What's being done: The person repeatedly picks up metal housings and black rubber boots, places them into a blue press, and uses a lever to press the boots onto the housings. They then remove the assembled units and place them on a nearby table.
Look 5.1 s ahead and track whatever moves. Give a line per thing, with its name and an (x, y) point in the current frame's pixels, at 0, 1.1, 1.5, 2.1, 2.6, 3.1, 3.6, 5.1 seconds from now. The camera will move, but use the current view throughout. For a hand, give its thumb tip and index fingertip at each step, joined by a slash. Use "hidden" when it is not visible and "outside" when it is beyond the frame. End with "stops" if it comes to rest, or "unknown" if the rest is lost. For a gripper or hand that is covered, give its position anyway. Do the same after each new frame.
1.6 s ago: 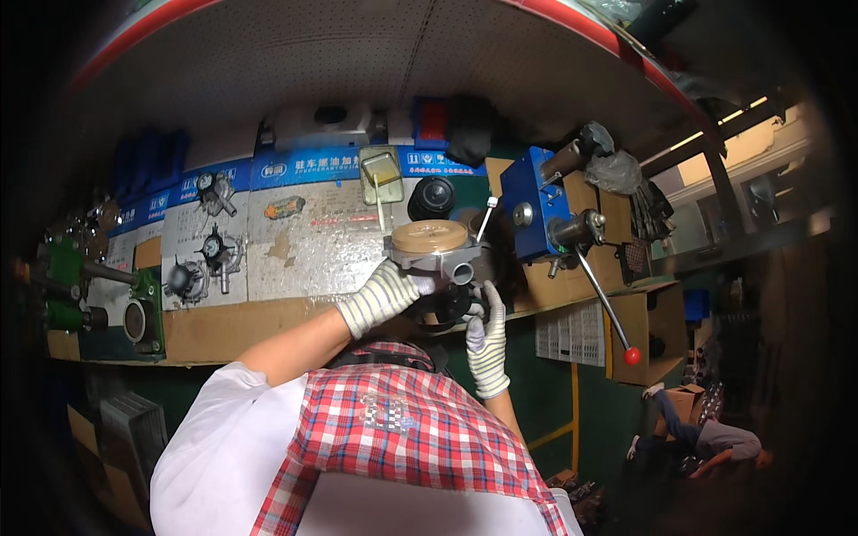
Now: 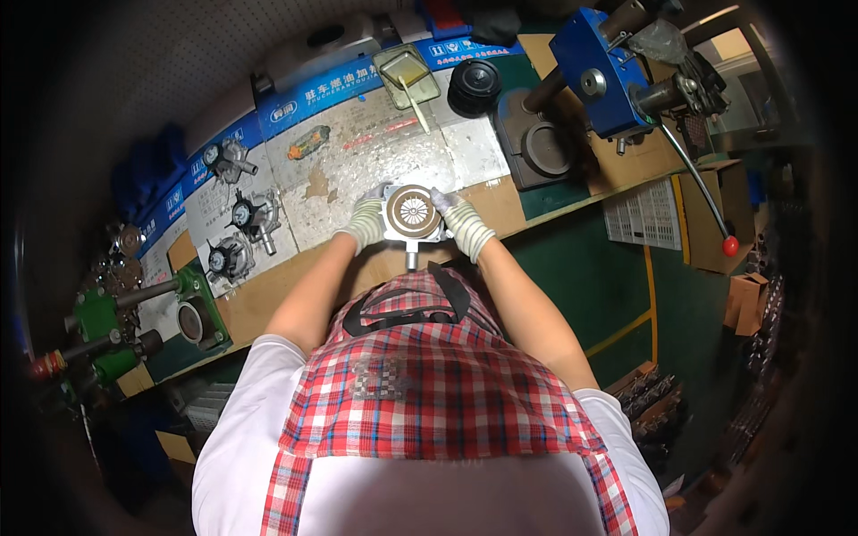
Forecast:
metal blower housing with tan disc and black fan: (412, 214) (414, 223) (426, 166) (409, 175) (407, 187) (416, 186) (442, 187) (440, 185)
left hand: (393, 203)/(402, 189) (389, 181)/(391, 194) (378, 192)/(388, 146) (406, 209)/(397, 162) (413, 208)/(431, 169) (418, 199)/(420, 159) (444, 208)/(432, 204) (446, 206)/(427, 212)
right hand: (432, 188)/(430, 201) (437, 181)/(438, 211) (462, 115)/(437, 137) (547, 174)/(543, 148) (497, 206)/(511, 171) (491, 222)/(498, 188) (457, 255)/(489, 189) (503, 219)/(512, 189)

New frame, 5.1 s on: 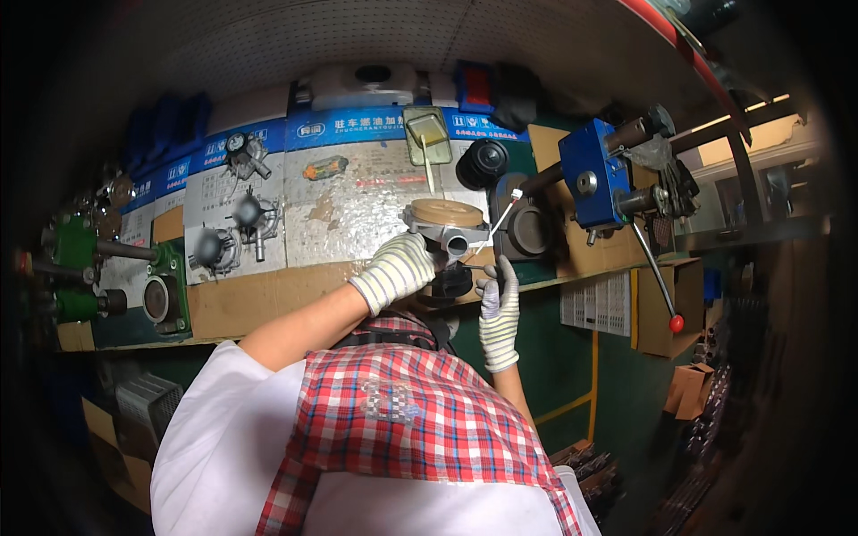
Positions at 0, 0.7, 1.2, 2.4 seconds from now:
metal blower housing with tan disc and black fan: (446, 240) (437, 243) (403, 256) (404, 267)
left hand: (449, 258)/(427, 261) (411, 235)/(425, 236) (392, 267)/(402, 253) (402, 230)/(395, 234)
right hand: (492, 280)/(502, 258) (491, 233)/(460, 243) (438, 240)/(428, 240) (415, 246)/(428, 239)

